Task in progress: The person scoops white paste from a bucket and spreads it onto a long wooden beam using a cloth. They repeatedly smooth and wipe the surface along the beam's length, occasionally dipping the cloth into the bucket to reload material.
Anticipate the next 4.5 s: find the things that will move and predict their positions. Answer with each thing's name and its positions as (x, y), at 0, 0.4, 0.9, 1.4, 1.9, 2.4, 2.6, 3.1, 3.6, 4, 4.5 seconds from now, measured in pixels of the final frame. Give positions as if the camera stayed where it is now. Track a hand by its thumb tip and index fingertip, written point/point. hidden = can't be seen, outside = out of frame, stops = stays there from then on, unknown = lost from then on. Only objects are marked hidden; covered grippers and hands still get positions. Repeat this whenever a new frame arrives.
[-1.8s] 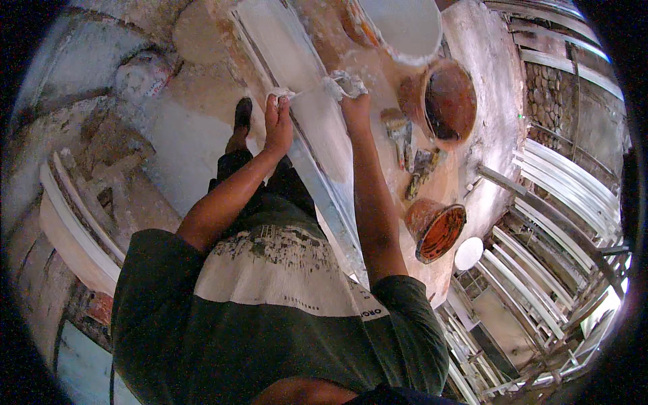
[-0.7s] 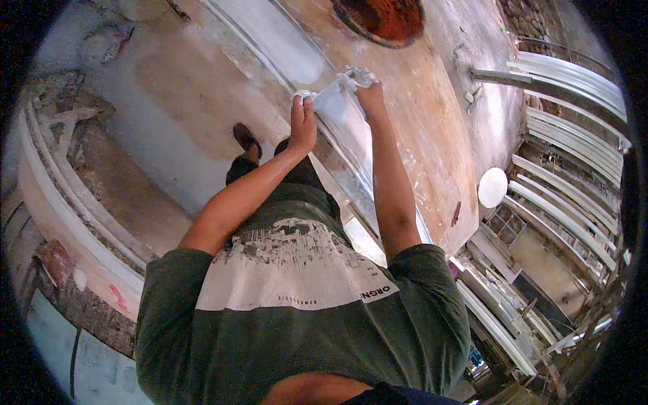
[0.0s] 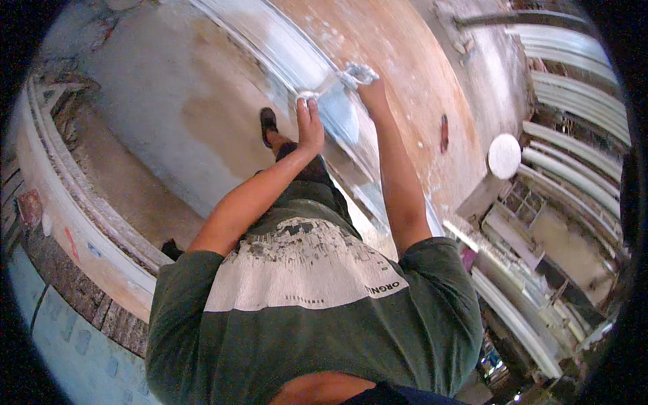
flat plaster-coated scraper: (328, 83) (379, 146) (412, 198) (425, 220) (423, 230) (437, 231) (454, 243) (386, 191) (255, 118) (243, 82) (282, 49)
left hand: (312, 101)/(312, 101) (366, 161)/(365, 158) (403, 211)/(399, 206) (416, 229)/(409, 223) (418, 235)/(412, 228) (434, 243)/(426, 231) (448, 244)/(438, 230) (376, 213)/(367, 199) (252, 150)/(246, 142) (234, 106)/(228, 103) (267, 67)/(261, 67)
right hand: (343, 79)/(347, 72) (392, 141)/(395, 132) (423, 195)/(425, 185) (435, 216)/(436, 208) (432, 229)/(437, 221) (424, 232)/(419, 223) (430, 231)/(427, 222) (408, 218)/(410, 217) (330, 115)/(334, 115) (344, 133)/(350, 129) (308, 24)/(306, 19)

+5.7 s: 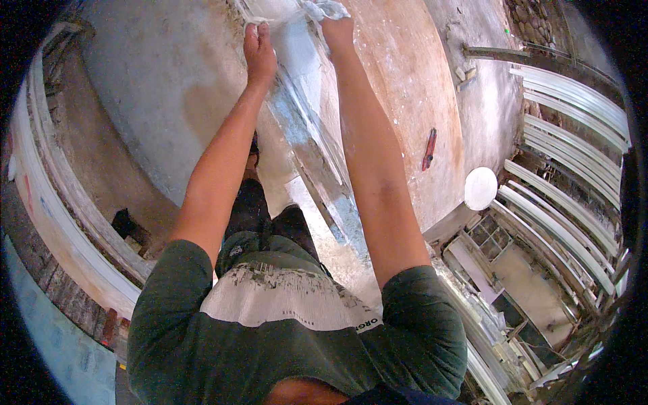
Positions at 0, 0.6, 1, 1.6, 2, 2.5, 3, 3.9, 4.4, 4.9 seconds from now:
flat plaster-coated scraper: (285, 18) (385, 211) (398, 259) (408, 269) (425, 288) (399, 264) (371, 250) (455, 258) (469, 267) (350, 102)
left hand: (267, 29)/(267, 31) (367, 212)/(365, 209) (383, 258)/(379, 253) (401, 268)/(396, 263) (417, 277)/(412, 269) (376, 260)/(374, 249) (345, 236)/(349, 233) (455, 239)/(450, 243) (467, 244)/(459, 234) (315, 96)/(321, 94)
right hand: (319, 25)/(323, 21) (395, 198)/(397, 189) (406, 247)/(408, 240) (399, 263)/(396, 254) (402, 272)/(399, 263) (418, 226)/(416, 227) (434, 251)/(435, 250) (448, 260)/(451, 251) (435, 246)/(435, 239) (448, 233)/(446, 233)

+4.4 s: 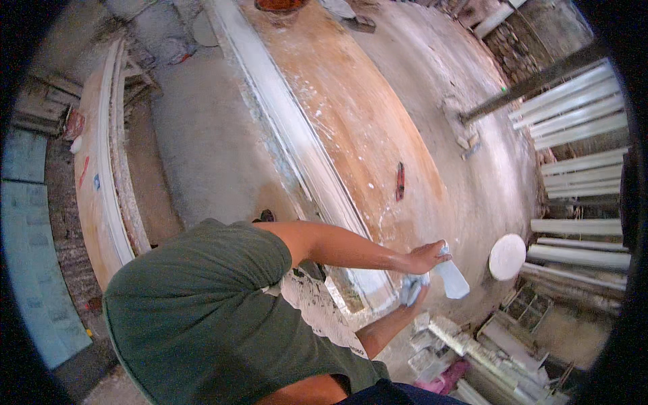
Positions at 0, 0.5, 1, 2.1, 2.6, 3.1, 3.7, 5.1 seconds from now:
flat plaster-coated scraper: (452, 275) (304, 133) (192, 76) outside outside outside stops
left hand: (447, 255)/(438, 249) (285, 133)/(292, 135) (182, 88)/(184, 89) (190, 0)/(194, 2) outside outside outside outside
right hand: (422, 276)/(424, 272) (440, 266)/(440, 269) (371, 138)/(379, 132) outside (261, 4)/(263, 10) outside outside outside

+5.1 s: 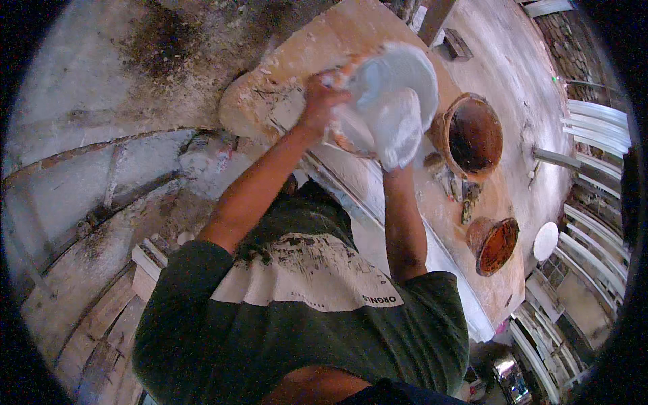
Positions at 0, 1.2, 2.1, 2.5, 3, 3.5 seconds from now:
orange bucket of white paste: (380, 101) (209, 163) (241, 133) (260, 111) (248, 127) (246, 130)
left hand: (354, 100)/(349, 81) (195, 193)/(186, 181) (218, 145)/(207, 122) (233, 123)/(229, 103) (229, 135)/(222, 115) (228, 142)/(220, 132)
right hand: (376, 120)/(390, 104) (303, 118)/(302, 107) (330, 107)/(332, 105) (332, 121)/(339, 117) (312, 118)/(315, 115) (290, 109)/(290, 102)

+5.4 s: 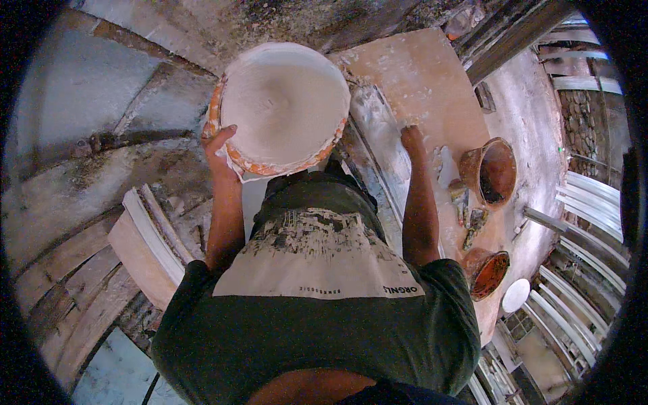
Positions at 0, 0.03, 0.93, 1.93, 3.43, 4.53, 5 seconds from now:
orange bucket of white paste: (280, 109) (282, 108) (284, 97) (285, 68) (383, 182) (296, 217) (349, 276)
left hand: (232, 129)/(227, 108) (232, 129)/(226, 108) (214, 121)/(202, 99) (229, 120)/(189, 116) (340, 232)/(345, 223) (262, 235)/(253, 205) (302, 283)/(301, 261)
right hand: (401, 129)/(405, 131) (401, 131)/(405, 132) (270, 69)/(260, 73) (295, 78)/(298, 61) (332, 149)/(322, 138) (447, 279)/(447, 279) (462, 274)/(456, 275)

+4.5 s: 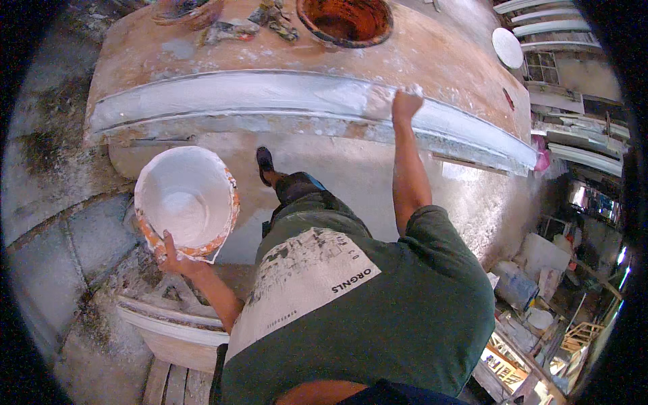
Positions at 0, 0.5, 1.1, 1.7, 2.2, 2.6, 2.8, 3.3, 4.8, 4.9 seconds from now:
orange bucket of white paste: (186, 204) (247, 192) (244, 192) (229, 176) (198, 189) (228, 175) (224, 159) (218, 195) (96, 270) (87, 257)
left hand: (172, 238)/(159, 229) (215, 238)/(201, 225) (211, 252)/(189, 229) (198, 256)/(174, 253) (187, 265)/(178, 281) (226, 258)/(182, 284) (227, 238)/(190, 266) (251, 262)/(240, 278) (107, 315)/(101, 309) (97, 303)/(92, 299)
right hand: (400, 92)/(400, 92) (397, 72)/(395, 78) (344, 97)/(334, 96) (186, 204)/(182, 191) (219, 124)/(203, 112) (244, 140)/(239, 125) (232, 142)/(221, 129) (211, 124)/(196, 103) (188, 64)/(184, 59) (150, 72)/(144, 70)

